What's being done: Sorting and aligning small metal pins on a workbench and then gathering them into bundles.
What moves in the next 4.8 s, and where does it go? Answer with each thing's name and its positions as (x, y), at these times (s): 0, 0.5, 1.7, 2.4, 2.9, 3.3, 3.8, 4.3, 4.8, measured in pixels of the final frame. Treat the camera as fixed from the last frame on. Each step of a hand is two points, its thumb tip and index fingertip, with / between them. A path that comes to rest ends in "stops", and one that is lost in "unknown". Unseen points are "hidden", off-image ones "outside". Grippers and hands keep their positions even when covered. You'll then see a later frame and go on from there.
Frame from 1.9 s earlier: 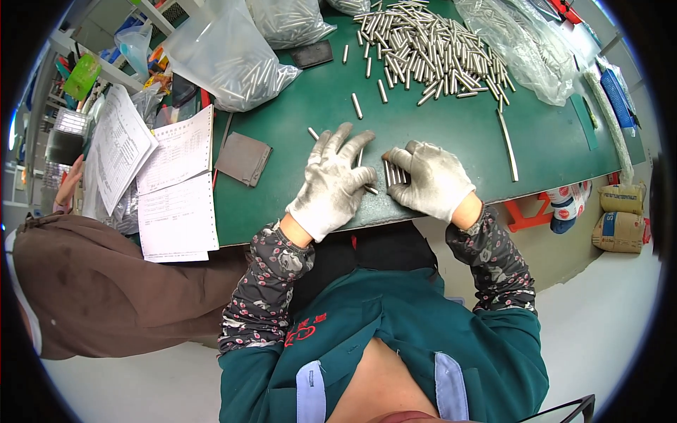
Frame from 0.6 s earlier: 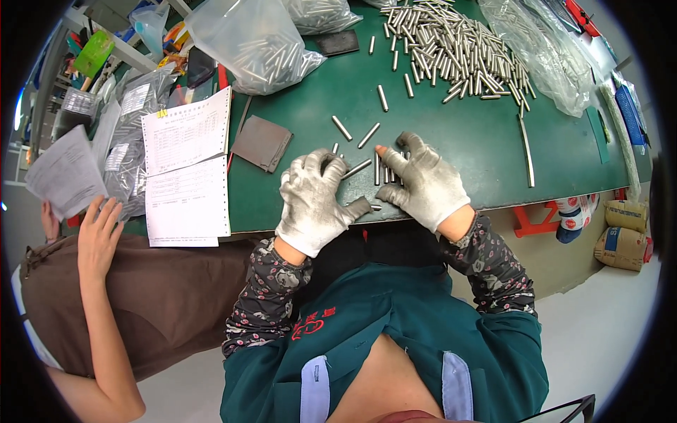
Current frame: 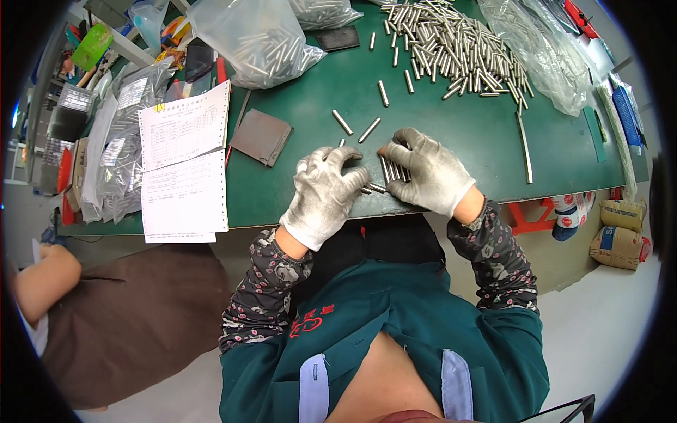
bunch of metal pins: (394, 170) (386, 181) (374, 174) stops
left hand: (354, 189)/(363, 175) (356, 184)/(353, 166) (327, 185)/(349, 175) (306, 166)/(319, 160) (353, 209)/(353, 157) (344, 186)/(346, 136) (406, 103)/(406, 84) (341, 126)/(348, 114) (327, 209)/(329, 166)
right hand: (398, 181)/(388, 151) (386, 203)/(379, 163) (415, 168)/(409, 157) (443, 139)/(431, 137) (396, 195)/(388, 154) (450, 110)/(441, 93) (444, 108)/(446, 100) (432, 173)/(424, 159) (414, 200)/(411, 156)

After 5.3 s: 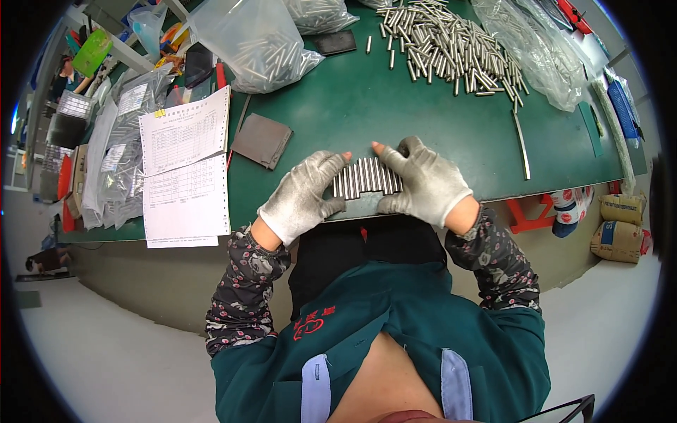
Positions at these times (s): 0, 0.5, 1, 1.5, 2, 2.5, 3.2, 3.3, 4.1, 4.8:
bunch of metal pins: (366, 178) (361, 180) (376, 181) stops
left hand: (338, 208)/(348, 156) (333, 205)/(330, 165) (305, 185)/(297, 179) (320, 179)/(312, 170) (321, 177)/(313, 170) (321, 177)/(314, 169) (345, 214)/(345, 166) (343, 214)/(344, 166) (341, 212)/(339, 175) (338, 200)/(334, 170)
right hand: (383, 205)/(379, 148) (381, 214)/(366, 155) (487, 110)/(483, 99) (476, 108)/(476, 99) (460, 142)/(460, 140) (450, 148)/(445, 141) (416, 200)/(412, 158) (415, 202)/(410, 159) (454, 152)/(463, 116) (528, 120)/(533, 118)

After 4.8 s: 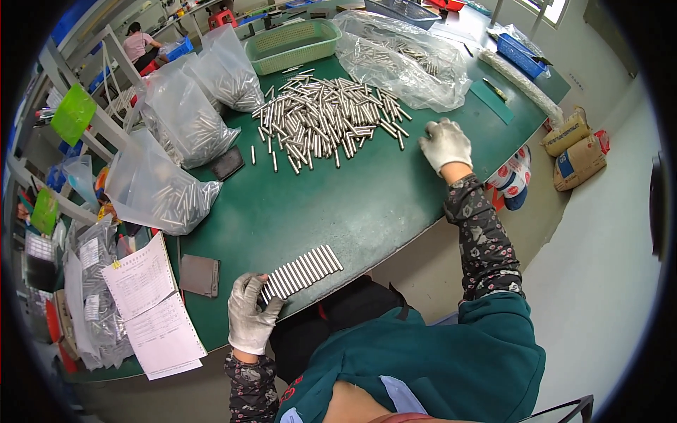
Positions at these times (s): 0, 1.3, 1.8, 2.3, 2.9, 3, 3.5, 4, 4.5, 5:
bunch of metal pins: (301, 273) (303, 273) (305, 270) (318, 262) (319, 262) (319, 262) (307, 269) (304, 279) (305, 291) (306, 304)
left hand: (279, 300)/(264, 278) (276, 300)/(253, 276) (283, 307)/(265, 271) (294, 301)/(275, 266) (274, 296)/(260, 274) (267, 291)/(256, 282) (303, 278)/(287, 282) (295, 319)/(294, 311) (280, 300)/(323, 278) (331, 319)/(323, 295)
right hand: (422, 141)/(428, 135) (356, 255)/(344, 221) (357, 266)/(336, 233) (373, 253)/(355, 224) (368, 236)/(359, 206) (361, 227)/(355, 201) (307, 259)/(300, 245) (302, 274)/(298, 268) (308, 316)/(302, 308) (307, 279)/(278, 267)

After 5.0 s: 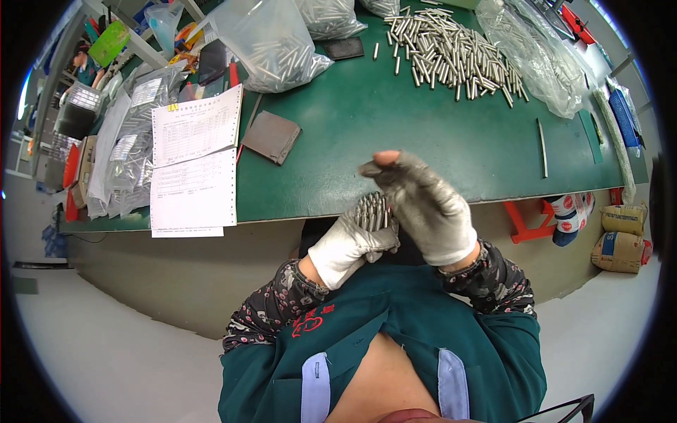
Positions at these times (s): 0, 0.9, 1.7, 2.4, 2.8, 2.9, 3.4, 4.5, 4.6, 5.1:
bunch of metal pins: (372, 213) (355, 174) (264, 171) (297, 164) (315, 164) (317, 160) (378, 160) hidden hidden hidden
gray square block: (271, 136) (271, 136) (264, 137) (317, 138) (356, 113) (351, 112) (351, 112) (363, 127) (365, 129) (370, 137)
left hand: (393, 237)/(393, 211) (376, 190)/(366, 140) (289, 177)/(270, 157) (317, 179)/(297, 146) (334, 180)/(312, 144) (342, 178)/(318, 140) (402, 188)/(388, 126) (376, 161)/(352, 81) (381, 161)/(354, 79) (381, 166)/(370, 107)
right hand: (411, 176)/(379, 154) (330, 196)/(348, 149) (272, 153)/(269, 116) (341, 151)/(328, 115) (354, 137)/(358, 97) (332, 162)/(344, 111) (376, 133)/(375, 131) (371, 111)/(375, 108) (357, 122)/(362, 117) (357, 123)/(364, 118)

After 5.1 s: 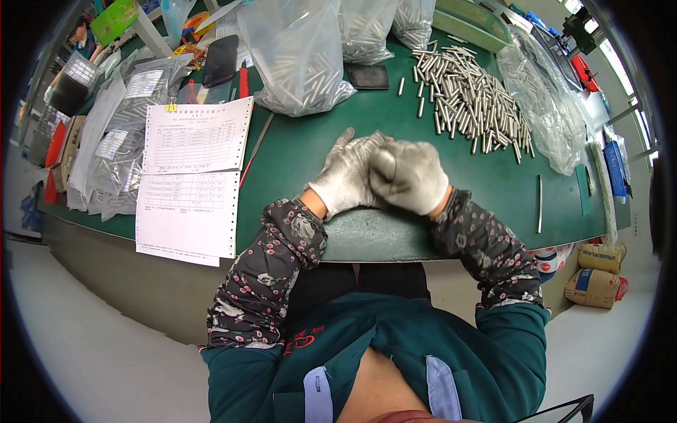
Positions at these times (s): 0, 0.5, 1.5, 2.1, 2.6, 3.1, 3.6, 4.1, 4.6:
bunch of metal pins: hidden hidden (450, 161) (454, 161) (449, 165) (435, 166) (432, 169) (432, 172) (427, 172)
gray square block: (394, 184) (395, 190) (400, 181) (401, 180) (402, 180) (445, 199) stops
left hand: (391, 206)/(388, 144) (391, 205)/(391, 139) (378, 212)/(383, 138) unknown
right hand: (377, 163)/(386, 159) (377, 158)/(387, 159) (454, 137)/(448, 142) (458, 139)/(454, 146) (450, 138)/(448, 147) (438, 136)/(433, 144) (433, 139)/(429, 149) (430, 139)/(426, 141) (428, 140)/(425, 151)

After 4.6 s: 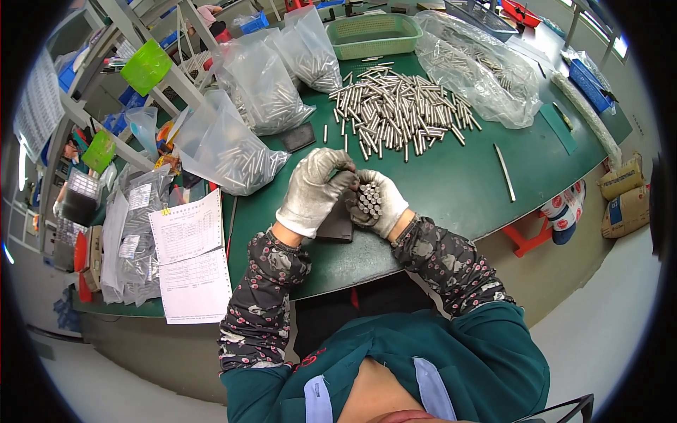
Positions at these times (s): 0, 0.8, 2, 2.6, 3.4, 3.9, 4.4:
bunch of metal pins: (368, 199) (378, 189) hidden hidden (386, 175) (351, 157) (305, 135)
gray square block: (335, 223) (335, 223) hidden hidden (337, 217) (343, 218) (307, 229)
small metal pin: hidden (344, 183) (271, 221) stops
left hand: (356, 181)/(352, 166) (328, 190)/(322, 191) (344, 238)/(322, 193) (346, 238)/(326, 192) (340, 240)/(325, 198) (347, 237)/(331, 196) (219, 191)/(206, 173)
right hand: (359, 171)/(357, 183) (377, 163)/(375, 170) (317, 212)/(322, 206) (321, 204)/(328, 199) (374, 153)/(375, 163) (385, 179)/(393, 181) (282, 107)/(290, 115)

